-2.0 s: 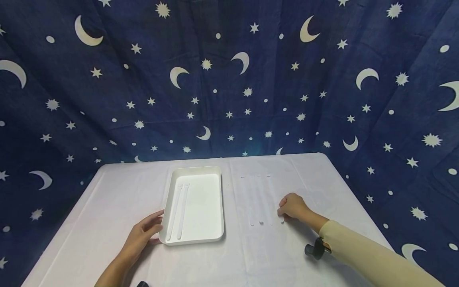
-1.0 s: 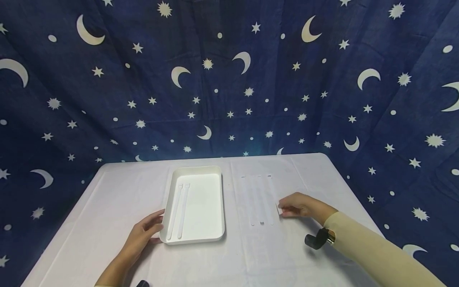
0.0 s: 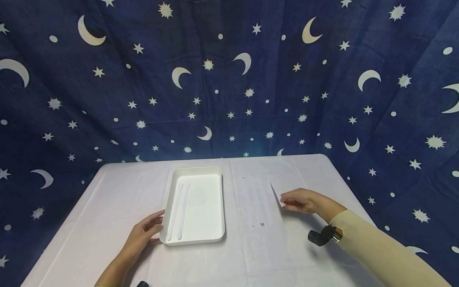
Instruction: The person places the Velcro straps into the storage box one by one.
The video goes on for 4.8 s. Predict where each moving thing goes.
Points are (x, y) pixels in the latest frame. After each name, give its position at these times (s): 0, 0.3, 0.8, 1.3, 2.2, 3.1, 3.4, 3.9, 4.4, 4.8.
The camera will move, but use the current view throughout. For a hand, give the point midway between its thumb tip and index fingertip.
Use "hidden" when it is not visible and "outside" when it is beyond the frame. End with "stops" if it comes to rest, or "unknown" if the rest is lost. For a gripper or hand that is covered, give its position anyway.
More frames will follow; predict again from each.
white Velcro strap: (276, 193) (275, 191) (271, 185) (259, 185) (227, 186) (200, 196) (198, 203) (194, 206) (192, 208) (190, 213)
right hand: (282, 202) (282, 201) (276, 199) (263, 198) (232, 198) (204, 211) (200, 215) (194, 219) (192, 223) (198, 219)

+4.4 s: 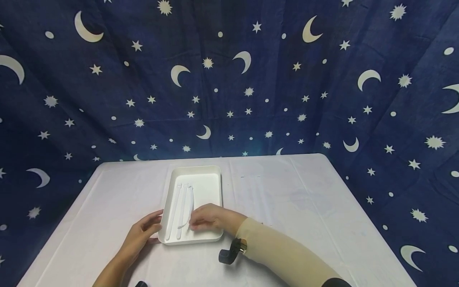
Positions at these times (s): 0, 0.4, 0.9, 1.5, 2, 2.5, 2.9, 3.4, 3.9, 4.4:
right hand: (191, 223) (197, 219) (246, 197) (272, 209) (271, 215) (271, 214) (271, 214) (270, 212) stops

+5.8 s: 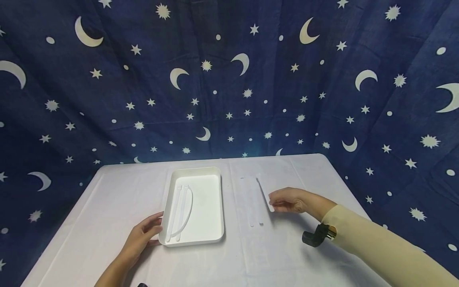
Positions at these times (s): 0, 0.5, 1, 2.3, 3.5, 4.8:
white Velcro strap: (265, 194) (263, 200) (254, 198) (219, 202) (200, 209) (195, 210)
right hand: (270, 203) (266, 208) (259, 208) (221, 214) (202, 219) (196, 224)

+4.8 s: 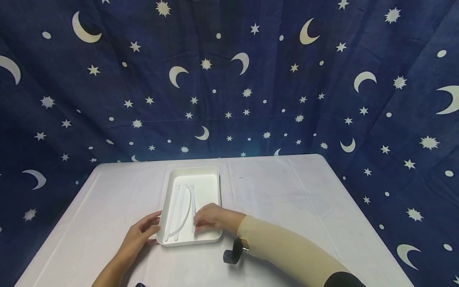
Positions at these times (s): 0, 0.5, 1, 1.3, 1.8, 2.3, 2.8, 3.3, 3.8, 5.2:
right hand: (194, 224) (195, 228) (195, 230) (216, 219) (259, 205) (261, 211) (261, 213) (260, 214) (259, 212) (256, 205)

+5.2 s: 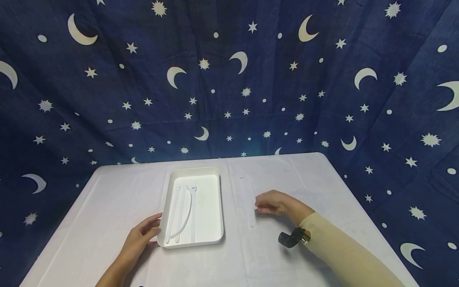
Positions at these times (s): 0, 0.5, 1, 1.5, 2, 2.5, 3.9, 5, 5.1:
white Velcro strap: (252, 195) (254, 190) (252, 184) (244, 188) (233, 189) (220, 194) (200, 208) (199, 215) (199, 215)
right hand: (257, 205) (259, 201) (259, 199) (251, 200) (240, 202) (225, 207) (203, 222) (203, 226) (206, 222)

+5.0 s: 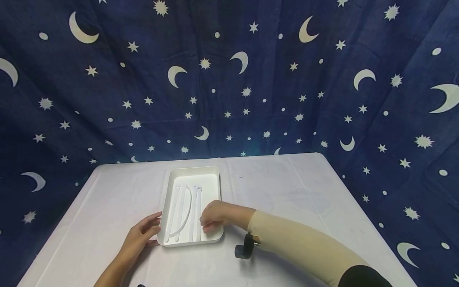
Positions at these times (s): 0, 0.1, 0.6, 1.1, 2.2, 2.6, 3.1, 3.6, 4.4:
white Velcro strap: (246, 201) (246, 201) (246, 201) (246, 201) (246, 202) (245, 200) (240, 199) (237, 198) (218, 200)
right hand: (204, 225) (206, 220) (249, 203) (252, 212) (251, 213) (250, 213) (247, 212) (241, 211) (221, 215)

